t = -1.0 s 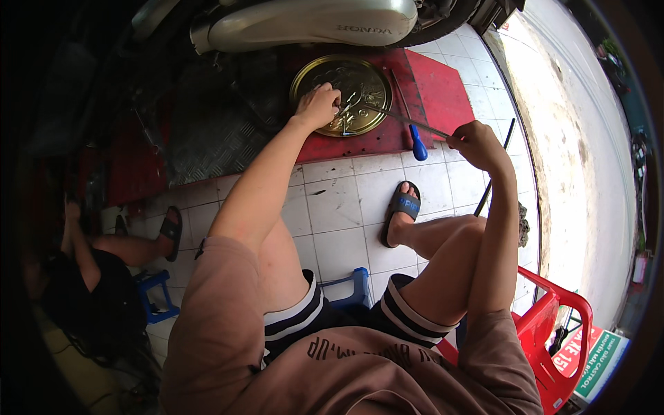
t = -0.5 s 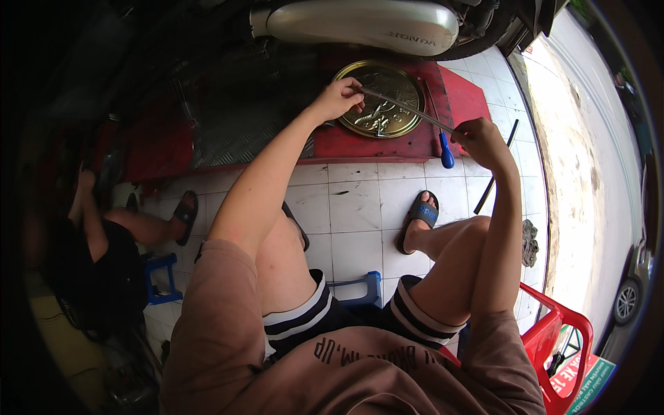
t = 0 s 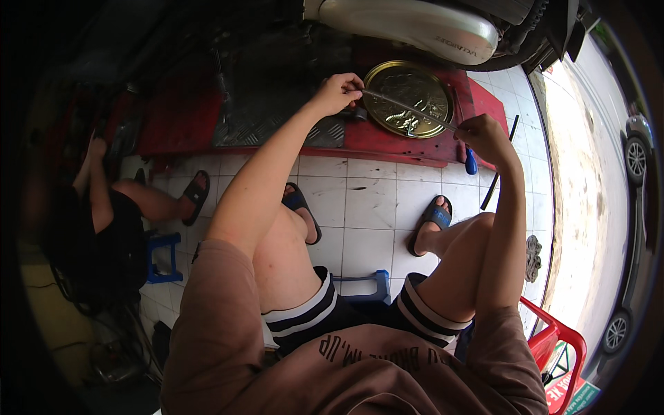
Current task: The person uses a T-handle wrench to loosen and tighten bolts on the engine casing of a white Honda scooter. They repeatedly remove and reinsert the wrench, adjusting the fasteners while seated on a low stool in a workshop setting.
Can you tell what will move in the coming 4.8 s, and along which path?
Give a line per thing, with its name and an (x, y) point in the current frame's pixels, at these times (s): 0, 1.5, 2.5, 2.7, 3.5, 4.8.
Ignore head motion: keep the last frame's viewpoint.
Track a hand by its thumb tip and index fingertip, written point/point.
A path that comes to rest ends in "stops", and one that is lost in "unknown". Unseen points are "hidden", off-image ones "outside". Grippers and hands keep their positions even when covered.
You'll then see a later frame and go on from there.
metal T-handle wrench: (436, 120) (479, 141) (467, 123) (468, 119) (468, 126) (459, 139)
small steel bolt: (356, 89) (465, 66) hidden hidden hidden hidden
left hand: (360, 94)/(362, 89) (454, 63)/(457, 67) (448, 176)/(451, 181) (458, 192)/(458, 198) (473, 182)/(468, 149) (452, 204)/(488, 182)
right hand: (462, 133)/(461, 136) (493, 167)/(492, 174) (461, 129)/(455, 135) (465, 126)/(458, 130) (454, 165)/(456, 173) (452, 162)/(449, 170)

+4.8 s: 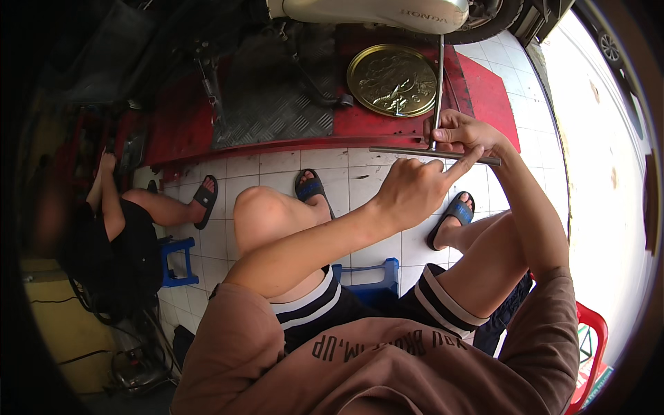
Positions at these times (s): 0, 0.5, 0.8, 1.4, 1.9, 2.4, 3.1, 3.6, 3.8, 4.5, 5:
metal T-handle wrench: (438, 107) (438, 104) (437, 102) (442, 98) (444, 95) (443, 100) (443, 99) (466, 95) (463, 103) (456, 109) (469, 113)
left hand: (440, 177)/(475, 148) (431, 206)/(424, 162) (432, 205)/(426, 155) (434, 212)/(438, 164) (450, 192)/(442, 136) (437, 192)/(428, 137) (444, 161)/(440, 157) (477, 144)/(466, 169) (455, 145)/(436, 166) (324, 150)/(329, 150) (391, 117)/(395, 112)
right hand: (433, 132)/(433, 142) (434, 121)/(432, 127) (433, 116)/(430, 121) (436, 105)/(436, 114) (436, 101)/(437, 110) (437, 99)/(446, 110) (436, 91)/(437, 105) (457, 79)/(461, 96) (457, 86)/(461, 104) (459, 117)/(470, 132) (470, 116)/(475, 125)

